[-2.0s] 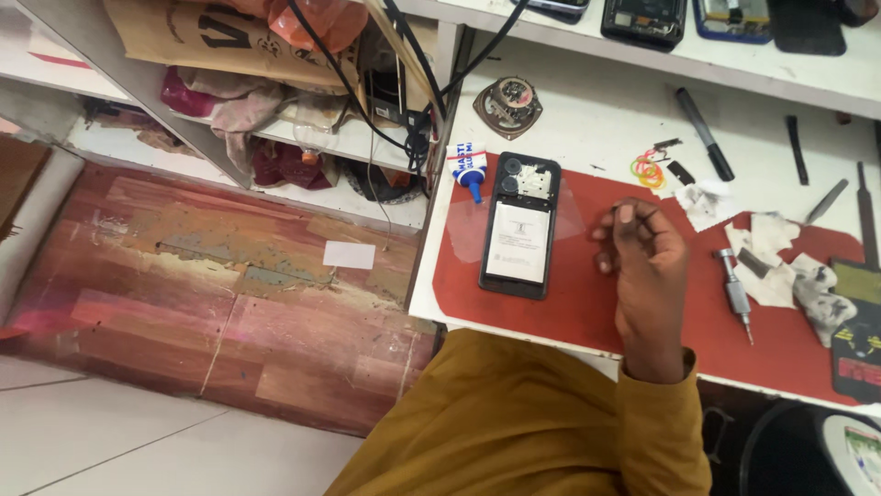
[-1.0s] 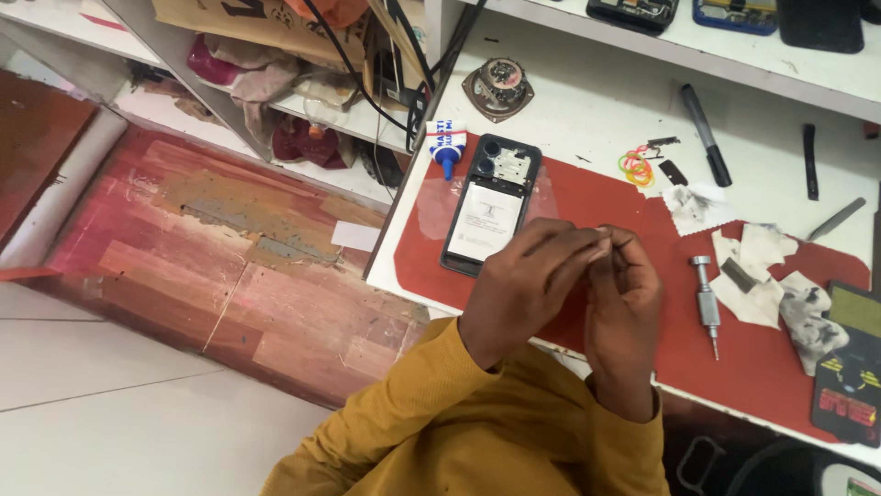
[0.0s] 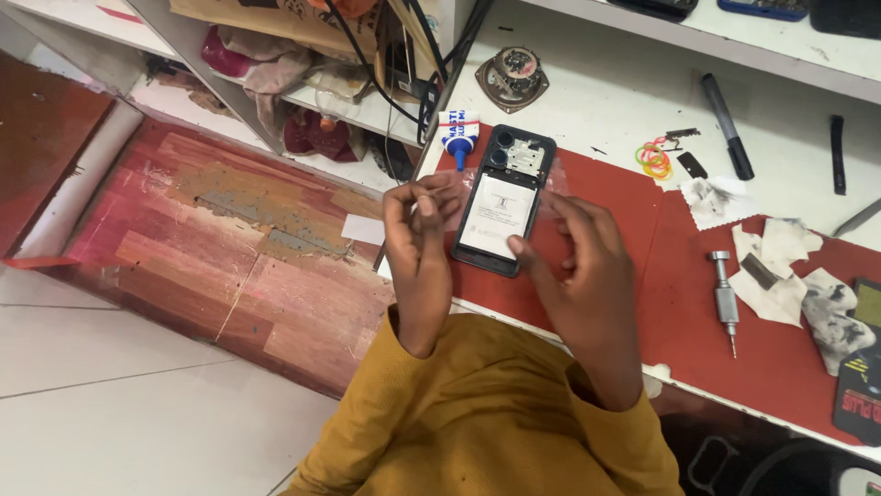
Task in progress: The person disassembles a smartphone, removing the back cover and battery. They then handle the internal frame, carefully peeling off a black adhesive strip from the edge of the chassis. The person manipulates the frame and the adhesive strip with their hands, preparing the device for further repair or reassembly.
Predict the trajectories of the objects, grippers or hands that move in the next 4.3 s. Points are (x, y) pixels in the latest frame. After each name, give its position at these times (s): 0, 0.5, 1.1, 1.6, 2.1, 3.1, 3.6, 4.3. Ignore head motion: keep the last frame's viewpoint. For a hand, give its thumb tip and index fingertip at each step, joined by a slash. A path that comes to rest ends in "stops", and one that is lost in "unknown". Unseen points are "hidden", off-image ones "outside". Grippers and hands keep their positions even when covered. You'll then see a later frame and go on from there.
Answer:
black phone chassis frame: (504, 201) (510, 198) (517, 204) (519, 204) (522, 206) (584, 192) (630, 193) (630, 207)
white phone battery: (497, 216) (507, 215) (521, 228) stops
left hand: (429, 198)/(438, 187) (454, 200)/(464, 195) (448, 202)/(461, 197) (456, 204)/(469, 200) (464, 215)/(475, 208) (484, 206)/(493, 207) (503, 201)/(517, 202) (502, 213)/(513, 205)
right hand: (518, 241)/(553, 194) (522, 226)/(549, 192) (530, 240)/(556, 203) (531, 241)/(557, 206) (540, 237)/(560, 209) (605, 235)/(638, 192) (647, 244)/(684, 203) (656, 262)/(694, 225)

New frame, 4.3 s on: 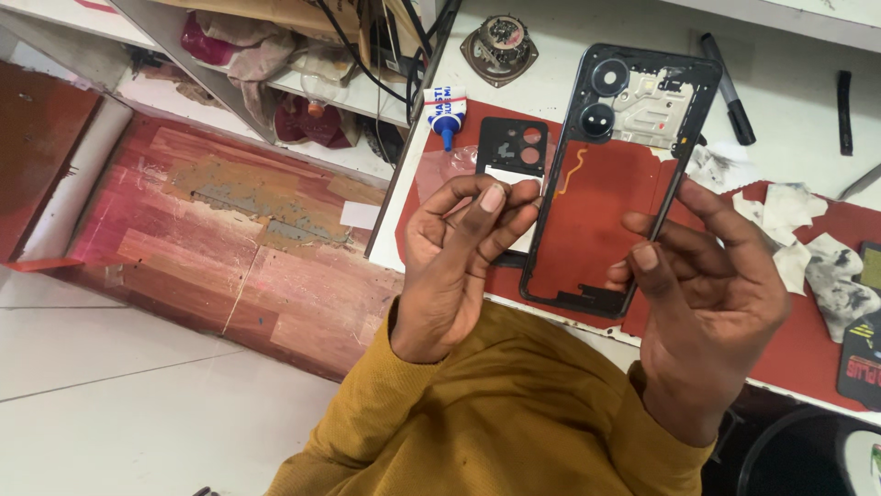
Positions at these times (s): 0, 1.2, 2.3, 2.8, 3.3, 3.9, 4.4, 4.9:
white phone battery: (512, 209) (509, 202) (562, 198) (592, 197) (599, 204) (601, 209) (720, 231) (750, 244)
left hand: (483, 195)/(495, 186) (445, 178)/(435, 166) (468, 191)/(472, 171) (471, 190)/(473, 174) (475, 193)/(477, 176) (480, 199)/(479, 179) (453, 169)/(446, 155) (447, 171)/(440, 160)
right hand: (648, 240)/(689, 198) (481, 208)/(541, 156) (577, 193)/(574, 203) (625, 204)/(606, 184) (594, 212)/(600, 172) (647, 199)/(618, 195) (747, 224)/(744, 221) (752, 216)/(746, 242)

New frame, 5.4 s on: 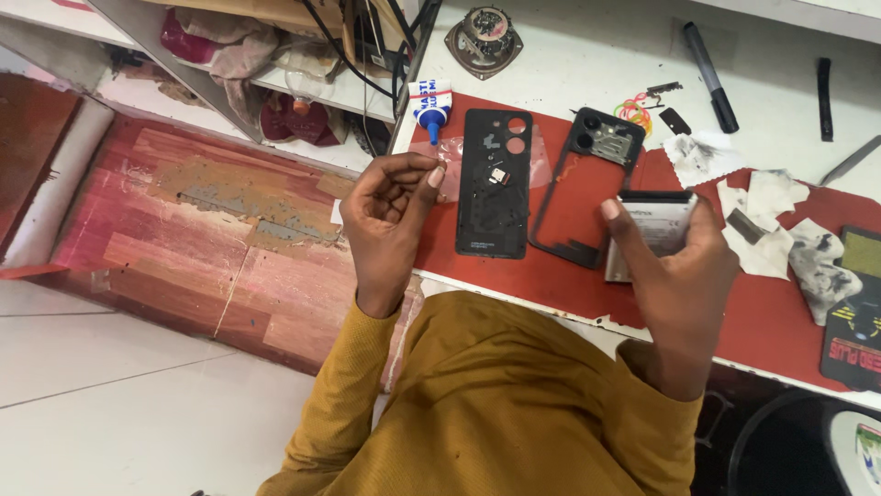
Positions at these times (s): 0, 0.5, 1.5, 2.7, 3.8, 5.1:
black phone chassis frame: (585, 187) (578, 177) (578, 177) (578, 177) (581, 177) (622, 210)
white phone battery: (651, 236) (708, 239) (675, 235) stops
left hand: (435, 174)/(429, 162) (434, 174)/(431, 160) (430, 172)/(431, 164) (452, 173)/(453, 169) stops
right hand: (609, 206)/(640, 221) (656, 215)/(736, 189) (522, 254)/(527, 244) (479, 240)/(482, 224) (568, 249)/(582, 227) (679, 269)/(665, 250)

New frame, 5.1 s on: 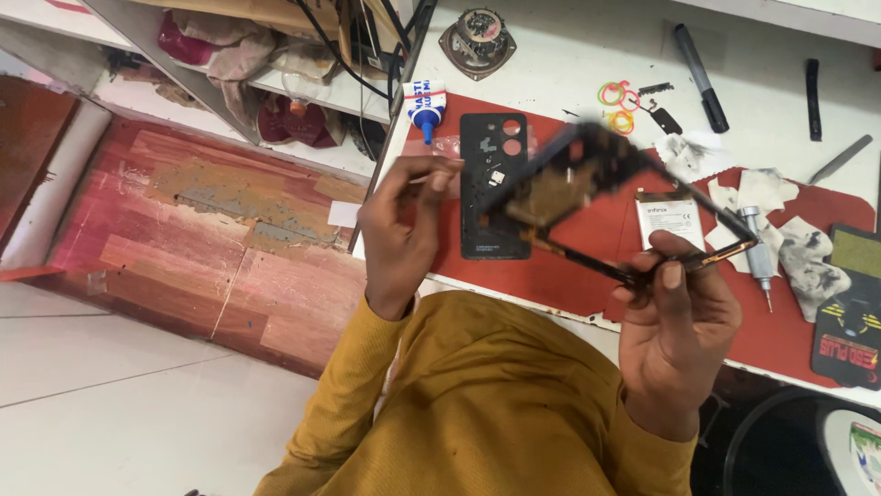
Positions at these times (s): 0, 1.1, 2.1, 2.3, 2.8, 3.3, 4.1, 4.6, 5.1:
black phone chassis frame: (617, 209) (611, 199) (683, 177) (599, 186) (584, 187) stops
left hand: (441, 173)/(446, 169) (471, 216)/(475, 201) (474, 221)/(476, 210) (494, 217)/(493, 210) (506, 236)/(508, 221) (509, 233)/(511, 212) (398, 158)/(406, 136) (406, 169)/(411, 156) (416, 162)/(429, 155)
right hand: (673, 267)/(660, 248) (675, 293)/(654, 268) (689, 282)/(688, 257) (636, 249)/(651, 226) (609, 253)/(609, 227) (596, 263)/(591, 225) (699, 250)/(728, 231) outside outside

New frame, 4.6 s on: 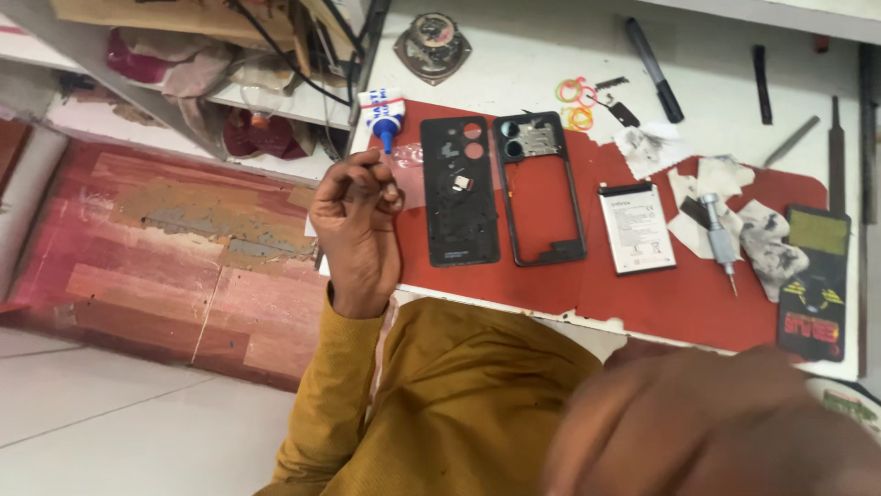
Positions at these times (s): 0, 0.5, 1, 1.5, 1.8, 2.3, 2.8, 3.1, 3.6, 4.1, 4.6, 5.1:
black phone chassis frame: (540, 189) (540, 189) (540, 189) (547, 180) (556, 184) (499, 186) (537, 204) (567, 196) (579, 220) (606, 263) (573, 295) (550, 174)
left hand: (364, 177)/(369, 164) (373, 170)/(387, 162) (416, 166)/(419, 146) (389, 186)/(385, 172) (414, 197)/(410, 175) (441, 190)/(468, 137) (474, 227)/(476, 136) (482, 198)/(482, 147) (483, 171)/(484, 147) (484, 205)/(469, 230) (545, 272)/(596, 237) (502, 157)/(557, 118)
right hand: outside outside (683, 192)/(683, 205) (526, 253)/(543, 243) (554, 257)/(568, 254) (542, 297)/(538, 287) (642, 263)/(618, 250) (655, 269)/(637, 260) (678, 286)/(666, 274) (737, 285)/(672, 261) (678, 208)/(647, 215) (612, 108)/(647, 99)

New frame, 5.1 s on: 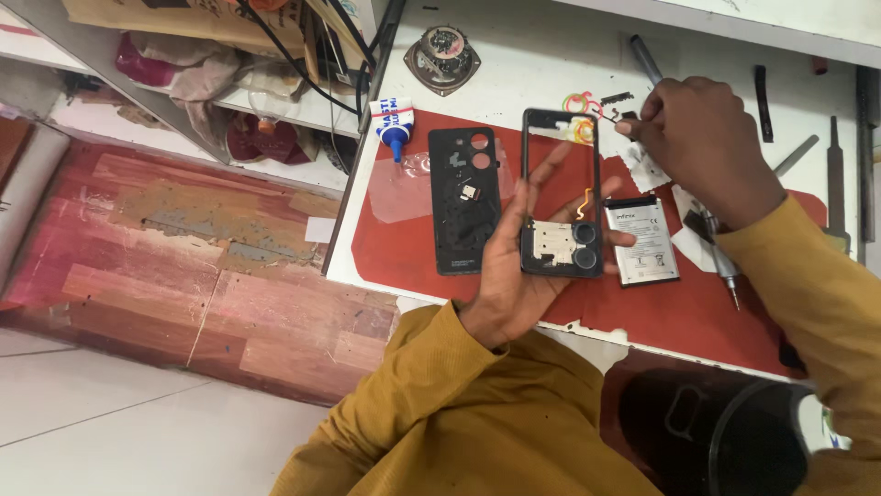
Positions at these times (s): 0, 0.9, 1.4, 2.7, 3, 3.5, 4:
black phone chassis frame: (560, 194) (583, 245) (575, 252) (566, 257) stops
small black adhesive strip: (628, 121) (634, 203) (583, 180) (548, 206) stops
left hand: (515, 177)/(567, 140) (543, 234)/(581, 180) (538, 215)/(571, 165) (491, 204)/(580, 183) (496, 202)/(579, 183) (491, 206)/(575, 189) (492, 214)/(574, 185)
right hand: (620, 129)/(654, 122) (670, 205)/(688, 191) (600, 191)/(614, 175) (551, 213)/(560, 203) (571, 203)/(579, 192) stops

